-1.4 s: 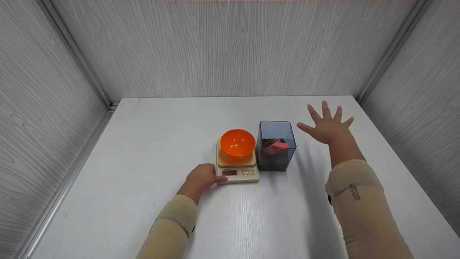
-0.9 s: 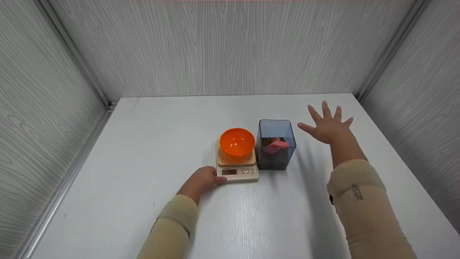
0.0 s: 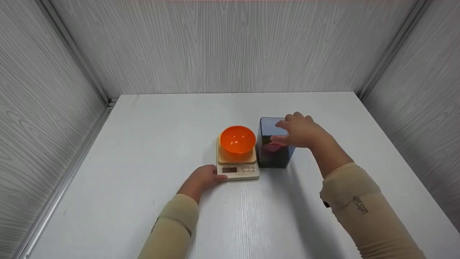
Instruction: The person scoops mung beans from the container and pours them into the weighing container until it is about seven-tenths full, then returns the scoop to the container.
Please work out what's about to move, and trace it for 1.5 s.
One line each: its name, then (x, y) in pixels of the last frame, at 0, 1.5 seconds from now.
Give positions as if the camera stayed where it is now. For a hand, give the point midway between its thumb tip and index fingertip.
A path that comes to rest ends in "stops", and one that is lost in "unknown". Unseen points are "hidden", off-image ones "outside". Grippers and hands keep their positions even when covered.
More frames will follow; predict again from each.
pink plastic scoop: (274, 145) (284, 139)
right hand: (270, 131) (288, 128)

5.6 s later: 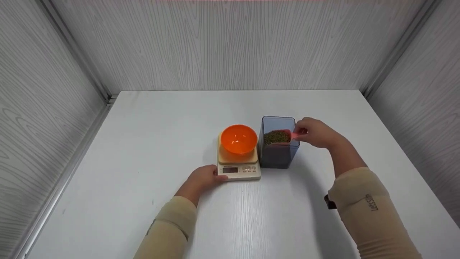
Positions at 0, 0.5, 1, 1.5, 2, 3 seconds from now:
pink plastic scoop: (280, 137) (281, 136) (283, 134) (280, 129) (265, 126) (262, 129)
right hand: (291, 134) (295, 134) (294, 134) (292, 128) (277, 124) (273, 125)

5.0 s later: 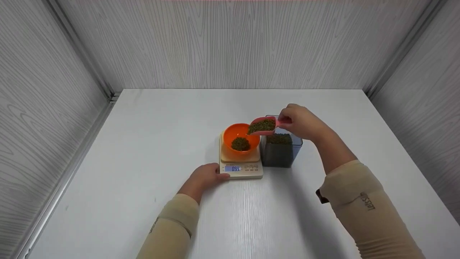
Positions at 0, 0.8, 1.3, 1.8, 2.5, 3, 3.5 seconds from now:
pink plastic scoop: (264, 126) (266, 125) (266, 125) (266, 123) (265, 123) (265, 122) (278, 115)
right hand: (276, 121) (276, 121) (276, 120) (277, 118) (276, 117) (275, 117) (290, 109)

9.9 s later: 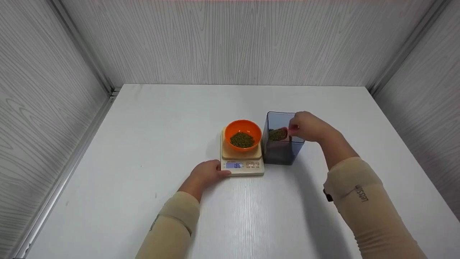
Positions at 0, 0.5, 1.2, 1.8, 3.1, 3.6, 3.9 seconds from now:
pink plastic scoop: (280, 134) (282, 133) (285, 134) (286, 133) (285, 124) (273, 120) hidden
right hand: (287, 129) (291, 130) (295, 130) (298, 130) (296, 122) (284, 118) unknown

